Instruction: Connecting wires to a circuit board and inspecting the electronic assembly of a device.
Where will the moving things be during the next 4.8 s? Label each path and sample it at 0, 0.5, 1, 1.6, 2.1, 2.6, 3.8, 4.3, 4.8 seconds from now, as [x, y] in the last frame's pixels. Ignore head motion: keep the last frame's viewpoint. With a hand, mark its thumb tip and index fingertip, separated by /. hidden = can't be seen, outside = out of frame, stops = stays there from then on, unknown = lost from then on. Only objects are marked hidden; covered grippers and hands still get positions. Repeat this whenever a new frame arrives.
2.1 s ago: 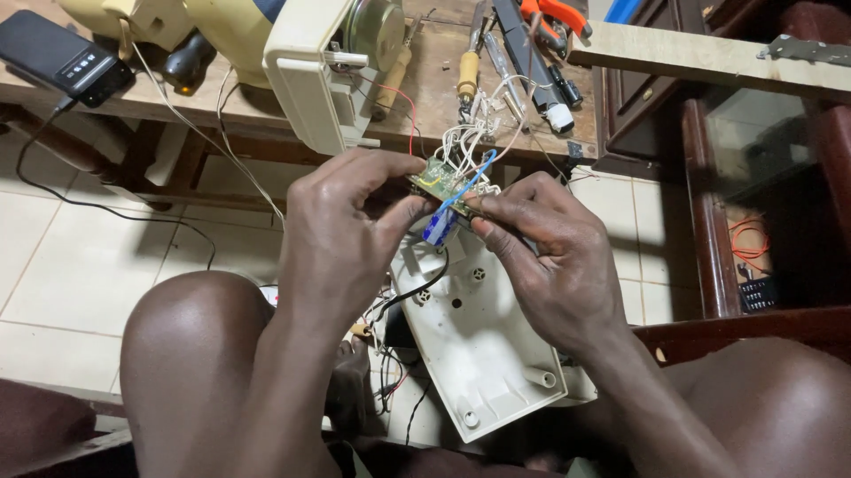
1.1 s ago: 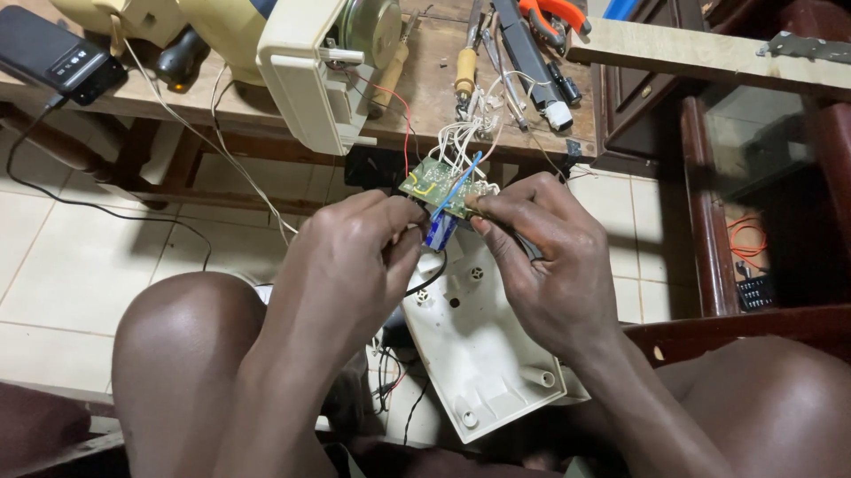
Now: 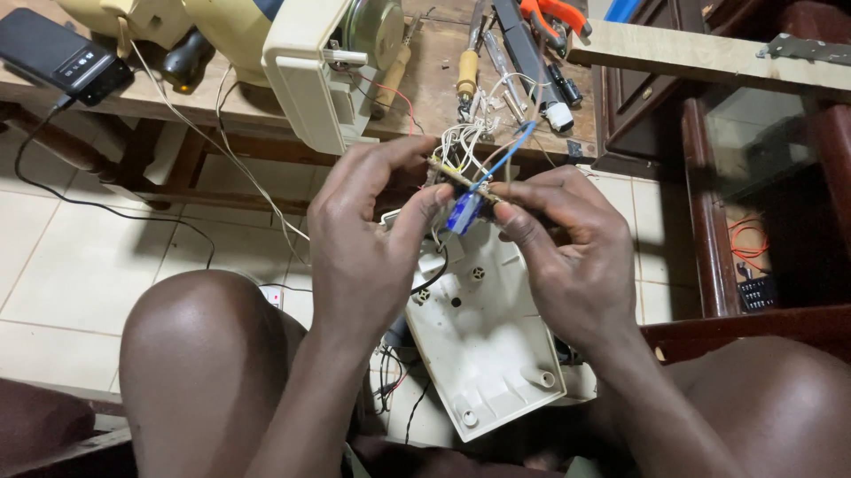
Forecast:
orange circuit board with blue capacitor: [460, 186] [493, 156] [497, 166] [481, 181] [458, 185] [448, 192] [454, 211] [459, 215] [461, 216]
thin blue wire: [509, 151] [595, 122] [604, 132] [584, 138] [550, 137] [561, 103] [590, 140] [551, 157] [529, 152]
left hand: [442, 185]/[434, 139] [469, 176]/[430, 153] [455, 172]/[418, 155] [437, 167]/[415, 155] [402, 166]/[395, 157] [381, 170]/[388, 155] [407, 170]/[401, 157] [422, 177]/[402, 156] [445, 180]/[405, 160]
right hand: [500, 206]/[492, 187] [546, 189]/[541, 175] [559, 199]/[550, 188] [549, 208]/[537, 197] [544, 204]/[530, 196] [621, 175]/[612, 166] [661, 165]/[650, 159] [599, 197]/[586, 203] [556, 194]/[557, 192]

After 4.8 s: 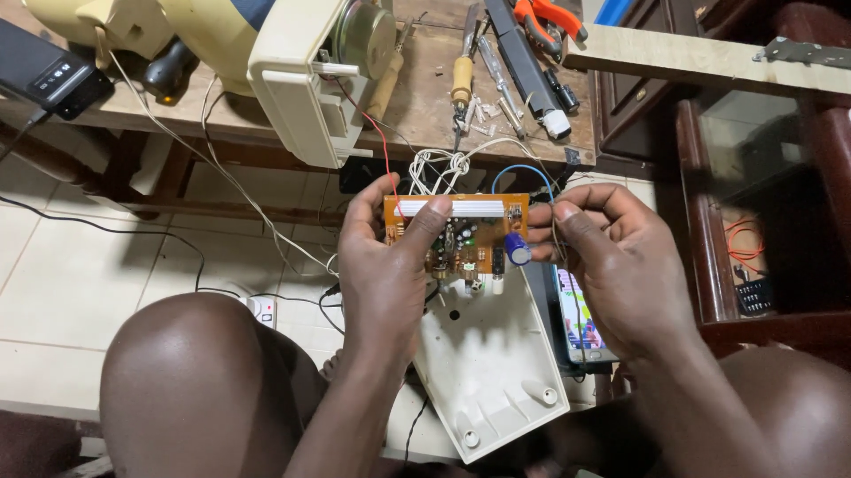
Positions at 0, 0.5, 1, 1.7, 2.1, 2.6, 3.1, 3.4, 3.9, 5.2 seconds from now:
thin blue wire: [528, 166] [522, 166] [516, 175] stops
right hand: [557, 209]/[557, 207] [520, 216]/[527, 204] [521, 217]/[536, 214] [517, 220]/[532, 211] [508, 233]/[527, 218] [523, 228]/[524, 219] [531, 225]/[533, 220] stops

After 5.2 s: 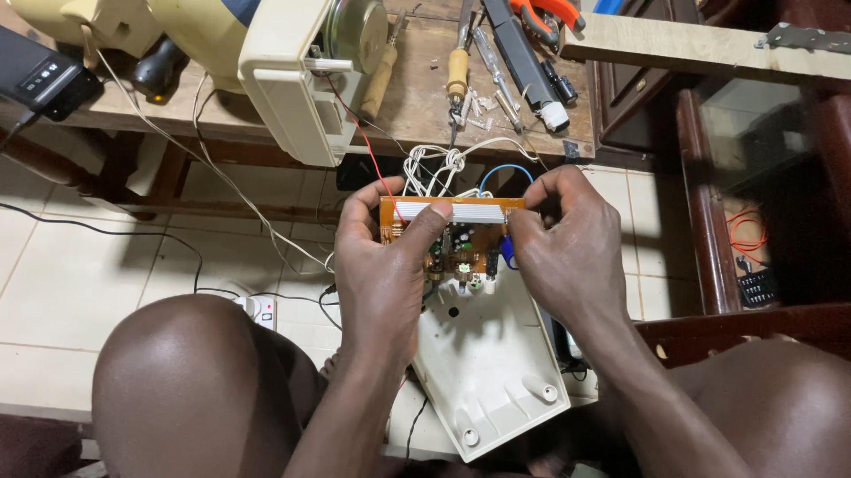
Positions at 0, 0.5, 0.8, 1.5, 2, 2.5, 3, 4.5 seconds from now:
left hand: [443, 204]/[401, 182] [443, 203]/[404, 183] [443, 204]/[404, 182] [442, 203]/[406, 181] [398, 194]/[399, 173] [387, 208]/[392, 173] [394, 216]/[392, 182] [395, 185]/[397, 177]
right hand: [527, 219]/[529, 214] [527, 217]/[528, 216] [526, 217]/[527, 216] [529, 218]/[532, 218] [531, 218]/[531, 217] [536, 222]/[527, 213] [542, 223]/[531, 212] [523, 190]/[523, 199]

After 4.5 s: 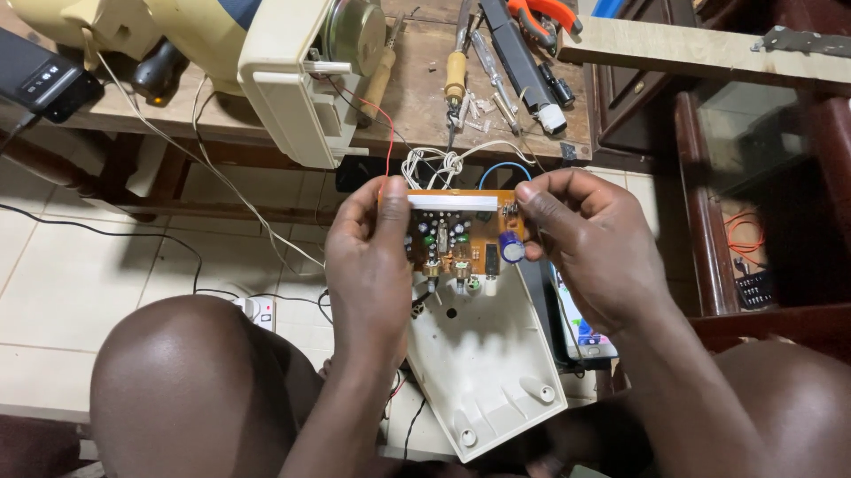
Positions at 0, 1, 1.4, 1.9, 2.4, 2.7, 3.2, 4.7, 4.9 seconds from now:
orange circuit board with blue capacitor: [455, 231] [450, 234] [457, 231] [481, 221] [496, 229] [491, 232] [490, 242] [497, 257] [498, 258]
thin blue wire: [505, 165] [500, 167] [507, 163] [507, 161] [505, 165] [516, 159] [563, 172] [530, 241] [521, 230]
left hand: [392, 186]/[394, 178] [421, 193]/[389, 184] [428, 190]/[383, 176] [492, 218]/[450, 161] [505, 237]/[491, 210] [498, 238]/[484, 217] [494, 254]/[491, 232] [510, 230]/[508, 221] [510, 232]/[513, 221]
right hand: [519, 192]/[519, 200] [511, 199]/[513, 209] [521, 192]/[522, 205] [521, 194]/[520, 206] [522, 207]/[517, 215] [554, 209]/[541, 186] [630, 172]/[637, 159] [556, 222]/[548, 206] [529, 240]/[526, 222]

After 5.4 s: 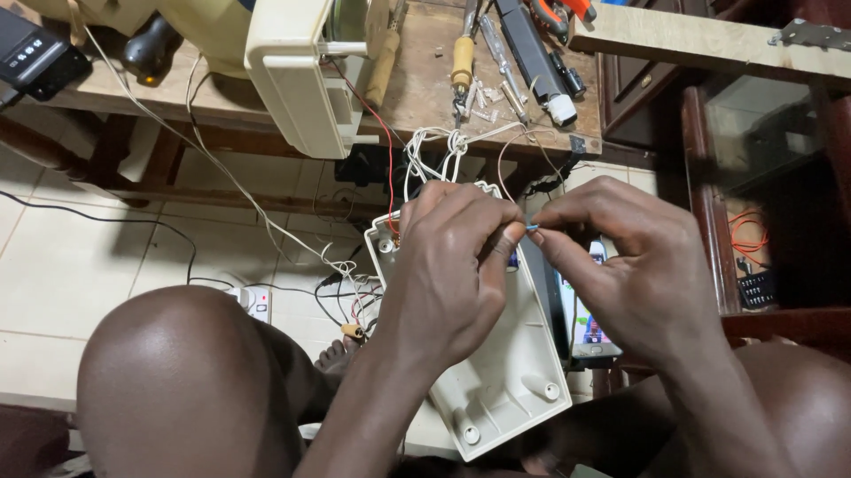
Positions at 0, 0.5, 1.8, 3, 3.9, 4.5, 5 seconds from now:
orange circuit board with blue capacitor: [512, 258] [507, 247] [494, 233] [489, 234] [497, 231] [500, 224] [502, 220]
thin blue wire: [529, 228] hidden [477, 145] stops
left hand: [514, 227]/[522, 225] [487, 235]/[508, 240] [464, 232]/[478, 159] [466, 206]/[460, 162] [486, 215]/[482, 200] [477, 221]/[477, 232] [477, 221]/[479, 231]
right hand: [539, 232]/[531, 220] [605, 208]/[559, 193] [518, 238]/[516, 214] [529, 210]/[519, 191] [523, 215]/[518, 201] [513, 219]/[514, 201] [517, 218]/[517, 199]

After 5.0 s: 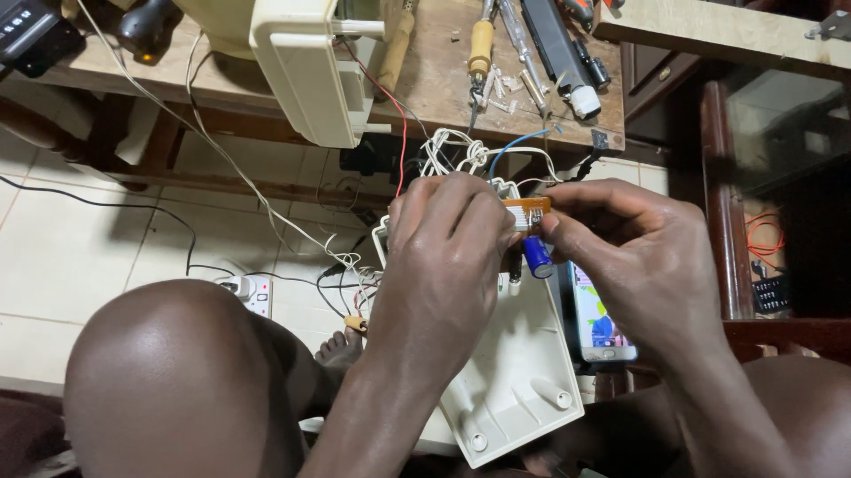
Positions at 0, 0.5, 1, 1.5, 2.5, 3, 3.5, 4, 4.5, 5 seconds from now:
orange circuit board with blue capacitor: [525, 222] [528, 223] [527, 222] [521, 227] [523, 227] [526, 223] [521, 224] [514, 234] stops
left hand: [499, 222]/[502, 234] [520, 229]/[508, 232] [513, 224]/[504, 230] [498, 215]/[498, 230] [505, 216]/[499, 228] [519, 226]/[506, 232] [509, 219]/[498, 232] [504, 209]/[492, 218] [506, 209]/[494, 210] [489, 203]/[491, 207]
right hand: [540, 219]/[540, 198] [548, 218]/[546, 205] [547, 217]/[546, 199] [537, 220]/[542, 191] [536, 219]/[538, 192] [539, 216]/[538, 199] [536, 211]/[536, 192] [545, 212]/[536, 193] [541, 214]/[536, 192] [559, 242]/[526, 193]

